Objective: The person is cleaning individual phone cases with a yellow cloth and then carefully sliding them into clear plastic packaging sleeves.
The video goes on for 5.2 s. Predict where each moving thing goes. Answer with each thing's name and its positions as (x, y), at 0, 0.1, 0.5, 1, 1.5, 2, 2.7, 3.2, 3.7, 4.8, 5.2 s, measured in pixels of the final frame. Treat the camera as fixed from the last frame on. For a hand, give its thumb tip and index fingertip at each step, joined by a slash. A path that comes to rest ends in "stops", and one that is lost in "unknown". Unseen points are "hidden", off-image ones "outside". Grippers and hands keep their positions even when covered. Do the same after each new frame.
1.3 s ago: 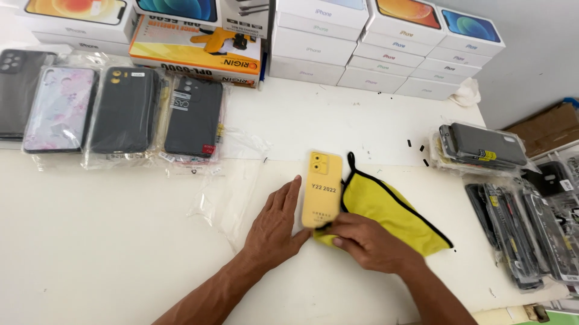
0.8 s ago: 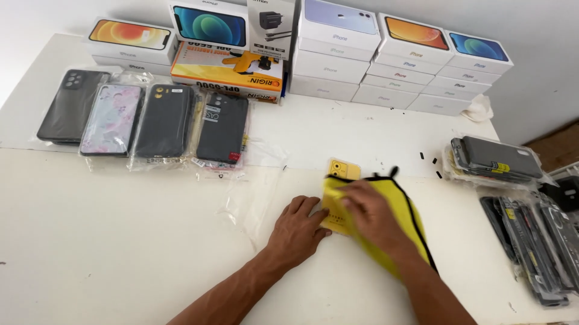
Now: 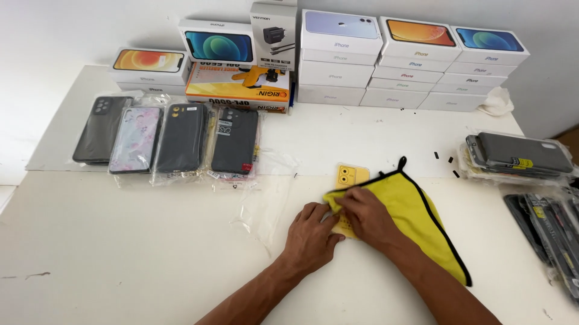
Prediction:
yellow cloth with black trim: (407, 217) (417, 226) (455, 241) (461, 249) (461, 249) (437, 234) (357, 143) (358, 223) (375, 219) (370, 217) (382, 200)
yellow Y22 phone case: (350, 200) (352, 201) (388, 213) (388, 213) (388, 213) (388, 213) (388, 213) (388, 213) (408, 169) (411, 176) (411, 176)
clear plastic sleeve: (267, 200) (267, 200) (267, 200) (291, 174) (380, 148) (362, 157) (295, 140) (280, 130) (307, 175) (308, 193) (336, 194)
left hand: (340, 235)/(336, 221) (340, 234)/(335, 222) (278, 201)/(264, 184) (287, 196)/(268, 147) (376, 226)/(325, 136) (333, 126)/(359, 111) (321, 146)/(333, 141) (244, 108)/(266, 93) (277, 158)/(274, 156) (286, 215)/(284, 215) (284, 197)/(291, 198)
right hand: (345, 207)/(338, 200) (348, 220)/(342, 214) (381, 217)/(376, 211) (350, 200)/(367, 166) (382, 161)/(369, 141) (408, 251)/(411, 223) (335, 179)/(340, 147) (330, 237)/(326, 221) (370, 176)/(372, 161) (335, 189)/(347, 189) (379, 163)/(379, 154)

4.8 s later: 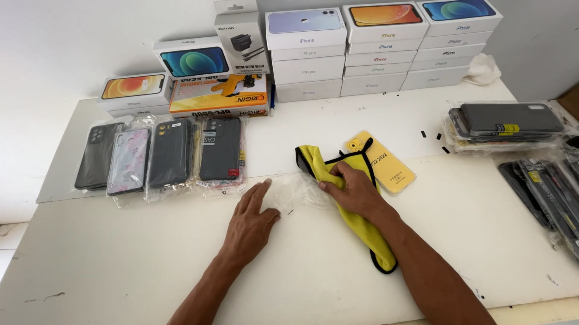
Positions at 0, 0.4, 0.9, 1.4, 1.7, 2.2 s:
yellow cloth with black trim: (358, 208) (368, 190) (352, 191) (383, 196) (372, 207) (358, 185)
clear plastic sleeve: (294, 192) (309, 191) (293, 204) (282, 214) (286, 234) (284, 235)
left hand: (276, 216)/(275, 216) (261, 200)/(268, 200) (240, 196)/(247, 197) (229, 208)/(236, 209) (238, 220)/(238, 215) (245, 227)/(240, 232)
right hand: (321, 185)/(334, 183) (360, 153)/(361, 144) (338, 186)/(335, 173) (332, 191)/(332, 183) (343, 165)/(341, 154) (315, 170)/(311, 164)

